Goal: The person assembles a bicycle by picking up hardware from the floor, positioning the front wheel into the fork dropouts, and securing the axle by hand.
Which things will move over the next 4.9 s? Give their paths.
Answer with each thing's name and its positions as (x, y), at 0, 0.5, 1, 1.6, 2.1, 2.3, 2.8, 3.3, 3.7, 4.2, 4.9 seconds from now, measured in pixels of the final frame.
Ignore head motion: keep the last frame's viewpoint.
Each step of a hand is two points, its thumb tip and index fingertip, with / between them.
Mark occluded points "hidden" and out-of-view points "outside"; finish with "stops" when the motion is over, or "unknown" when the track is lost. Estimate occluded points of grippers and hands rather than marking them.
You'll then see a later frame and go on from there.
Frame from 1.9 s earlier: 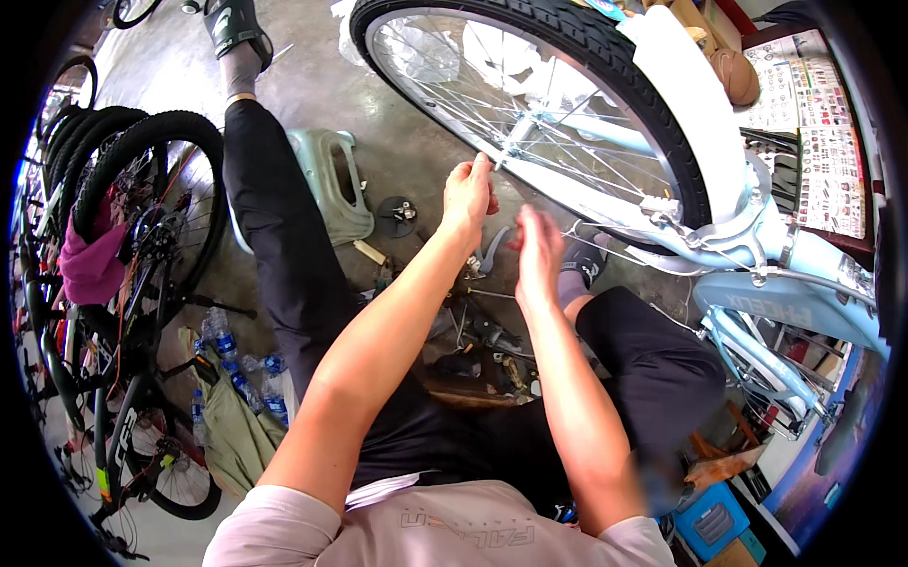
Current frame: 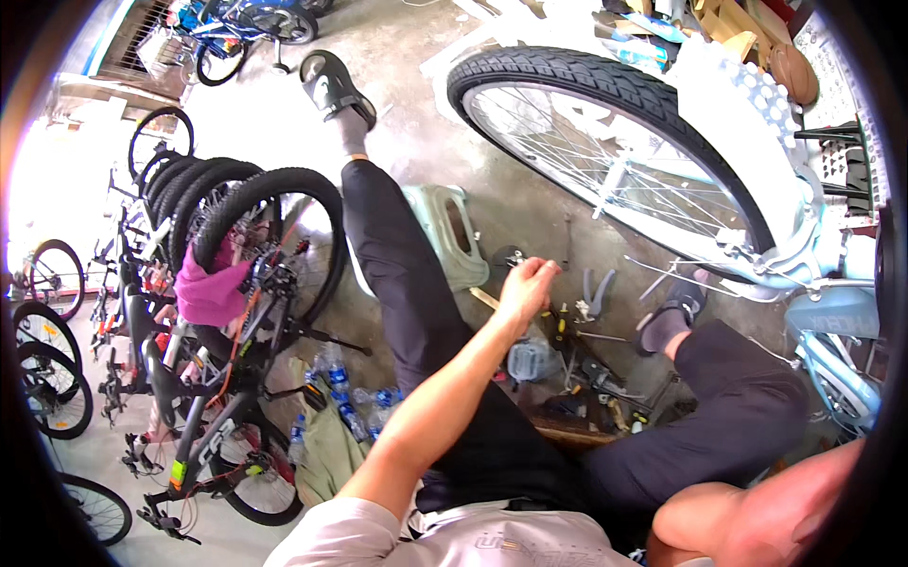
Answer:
left hand: (551, 266)/(556, 276) (552, 266)/(557, 276) (558, 266)/(562, 279) (570, 238)/(572, 247) (588, 217)/(584, 217) (595, 217)/(592, 219) (599, 206)/(599, 215) (605, 212)/(609, 218) (604, 211)/(598, 217) stops

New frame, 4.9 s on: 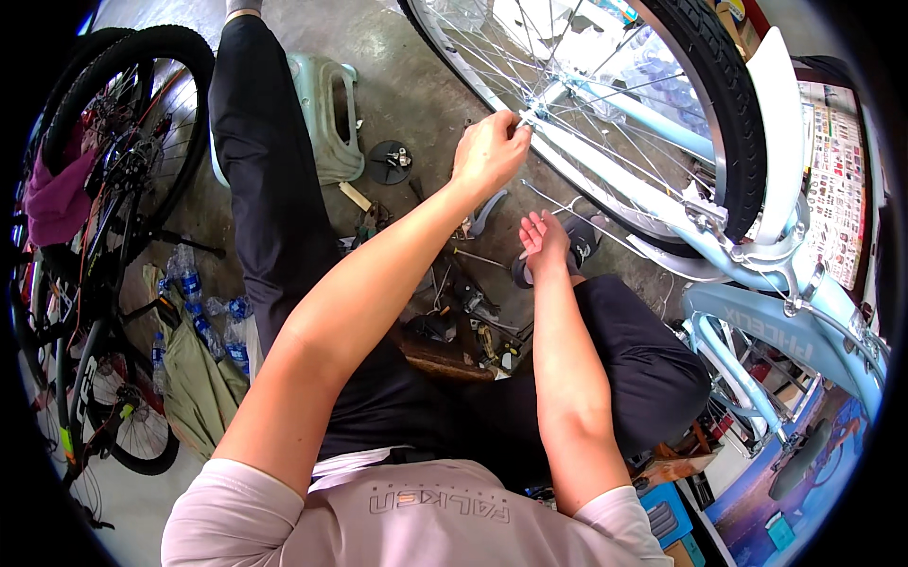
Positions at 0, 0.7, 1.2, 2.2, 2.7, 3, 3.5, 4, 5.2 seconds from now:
small silver axle nut: (521, 122) hidden hidden hidden hidden hidden hidden (472, 134) (517, 127)
thin metal fender stay: (576, 215) (578, 214) (576, 166) (582, 167) (586, 165) (592, 162) (589, 158) hidden hidden
left hand: (525, 129)/(515, 132) (515, 139)/(501, 133) (496, 130)/(488, 127) (471, 142)/(468, 143) (518, 124)/(508, 132) (519, 123)/(510, 130) (518, 125)/(512, 132) (489, 129)/(489, 126) (511, 128)/(507, 135)
right hand: (546, 212)/(541, 211) (554, 200)/(551, 201) (566, 168)/(551, 159) (578, 175)/(561, 165) (582, 175)/(564, 166) (549, 169)/(577, 163) (533, 138)/(565, 128) (530, 136)/(561, 132) (530, 138)/(557, 133)

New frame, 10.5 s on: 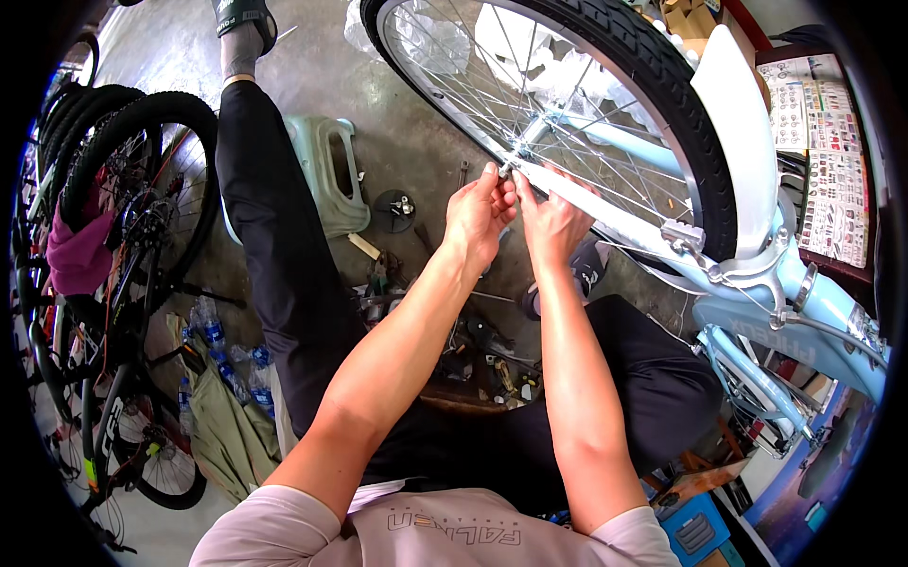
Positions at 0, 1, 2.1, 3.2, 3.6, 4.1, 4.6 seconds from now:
left hand: (490, 166)/(500, 181) (501, 169)/(500, 174) (496, 163)/(513, 186) (490, 170)/(490, 171) (476, 155)/(491, 178) (459, 133)/(478, 152) (494, 152)/(490, 174)

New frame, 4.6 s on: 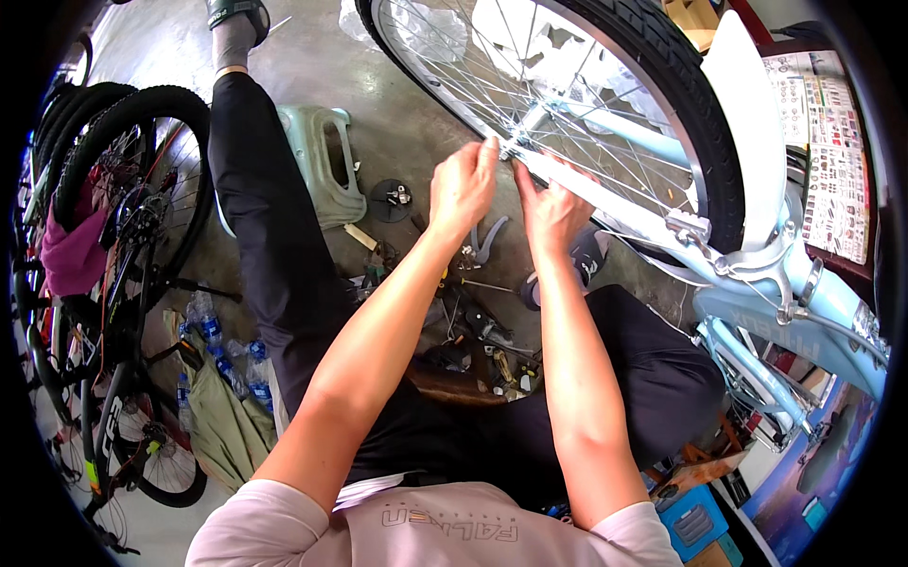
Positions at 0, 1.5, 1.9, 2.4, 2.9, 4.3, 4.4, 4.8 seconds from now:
left hand: (491, 139)/(487, 162) (503, 150)/(483, 161) (503, 154)/(491, 164) (511, 155)/(503, 170) (506, 148)/(510, 173) (503, 156)/(490, 162) (506, 158)/(487, 159) (509, 162)/(491, 170)

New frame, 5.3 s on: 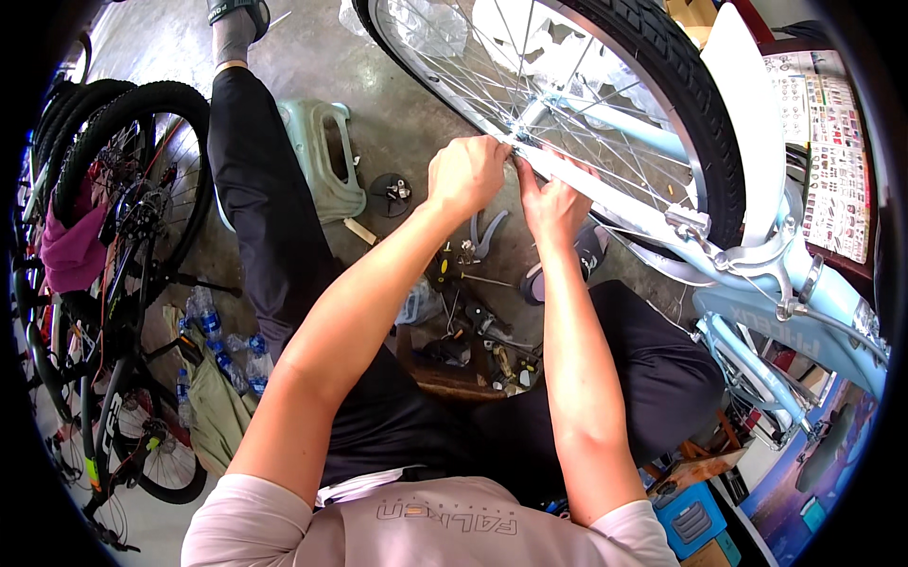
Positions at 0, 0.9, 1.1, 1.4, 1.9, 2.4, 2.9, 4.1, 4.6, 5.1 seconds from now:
left hand: (500, 149)/(486, 159) (509, 146)/(509, 166) (504, 155)/(490, 157) (504, 144)/(507, 166) (506, 140)/(511, 163) (502, 159)/(487, 162) (504, 162)/(490, 163) stops

